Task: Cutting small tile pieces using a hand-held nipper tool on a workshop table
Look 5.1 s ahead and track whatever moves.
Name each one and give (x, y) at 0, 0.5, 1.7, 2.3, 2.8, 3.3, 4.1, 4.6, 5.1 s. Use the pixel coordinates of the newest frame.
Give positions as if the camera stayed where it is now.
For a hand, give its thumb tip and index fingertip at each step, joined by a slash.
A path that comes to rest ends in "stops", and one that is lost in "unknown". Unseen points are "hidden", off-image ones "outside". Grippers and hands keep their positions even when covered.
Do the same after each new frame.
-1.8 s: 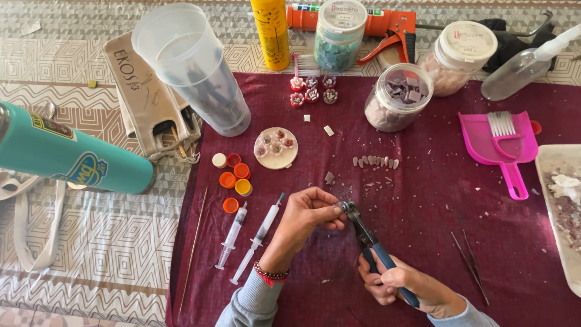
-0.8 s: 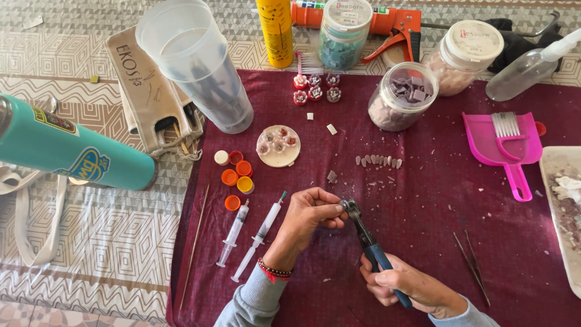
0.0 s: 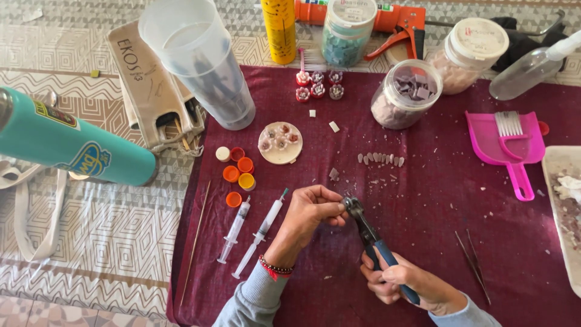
blue-handled tile nipper: (375, 243) (373, 244) (375, 242) (375, 242) (374, 242) (372, 242) (382, 236) (382, 237) (413, 228)
petal-shaped mauve tile piece: (344, 203) (344, 203) (346, 203) (347, 203) (347, 203) (346, 202) (347, 196) (346, 197) (353, 173)
left hand: (344, 206)/(339, 203) (345, 208)/(340, 204) (349, 209)/(339, 204) (348, 209)/(342, 205) (348, 210)/(342, 205) (346, 209)/(341, 204) (339, 194)/(347, 190) (342, 199)/(341, 197) (340, 188)/(350, 178)
right hand: (381, 278)/(371, 269) (373, 277)/(374, 270) (382, 279)/(371, 270) (381, 281)/(371, 269) (378, 278)/(370, 270) (375, 272)/(372, 269) (389, 266)/(376, 264) (388, 268)/(374, 264) (409, 265)/(396, 248)

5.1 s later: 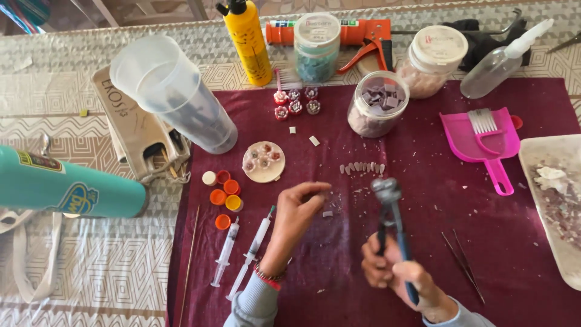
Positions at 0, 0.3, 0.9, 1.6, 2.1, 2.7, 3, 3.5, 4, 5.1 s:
blue-handled tile nipper: (393, 232) (412, 219) (407, 220) (403, 222) (393, 232) (382, 235) (381, 237) (381, 236) (373, 239) (366, 250)
petal-shaped mauve tile piece: (333, 182) (337, 167) stops
square mauve tile piece: (317, 184) (317, 184) (317, 184) (317, 184) (317, 184) (317, 184) (317, 184) (317, 184) (321, 190) (332, 212)
small rectangular mauve tile fragment: (328, 213) (328, 213) (328, 213) (328, 213) (329, 217) (318, 199) (327, 209) (320, 214) (320, 214) hidden
left hand: (322, 198)/(331, 188) (332, 167)/(333, 166) (323, 162)/(328, 155) (327, 178)/(329, 165) (326, 218)/(324, 217) (314, 198)/(320, 203) (307, 193)/(326, 200) (313, 182)/(311, 179) (321, 189)/(318, 195) (325, 215)/(326, 210)
right hand: (392, 270)/(379, 254) (403, 244)/(391, 235) (397, 250)/(387, 239) (394, 253)/(382, 242) (385, 269)/(375, 253) (379, 274)/(368, 256) (379, 274)/(367, 258) (379, 276)/(366, 259) (376, 278)/(361, 263) (379, 288)/(363, 277)

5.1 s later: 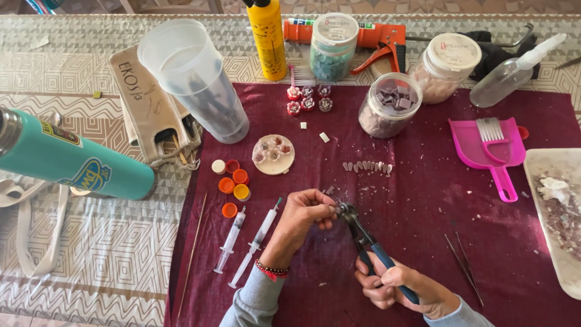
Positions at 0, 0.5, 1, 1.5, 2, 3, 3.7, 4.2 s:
right hand: (382, 284)/(366, 274) (374, 281)/(369, 274) (385, 286)/(367, 279) (383, 287)/(368, 279) (375, 285)/(371, 278) (381, 284)/(369, 271) (377, 287)/(366, 276) (371, 284)/(369, 276)

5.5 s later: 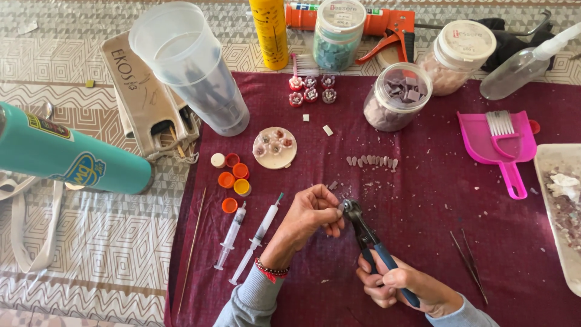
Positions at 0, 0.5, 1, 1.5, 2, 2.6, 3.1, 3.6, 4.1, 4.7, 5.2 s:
right hand: (379, 283)/(370, 272) (378, 283)/(368, 273) (371, 278)/(367, 272) (385, 288)/(370, 273) (379, 289)/(366, 276) (380, 289)/(368, 276) (374, 290)/(365, 276) (369, 284)/(362, 276) (366, 279)/(364, 275) (382, 286)/(368, 277) (381, 285)/(372, 276)

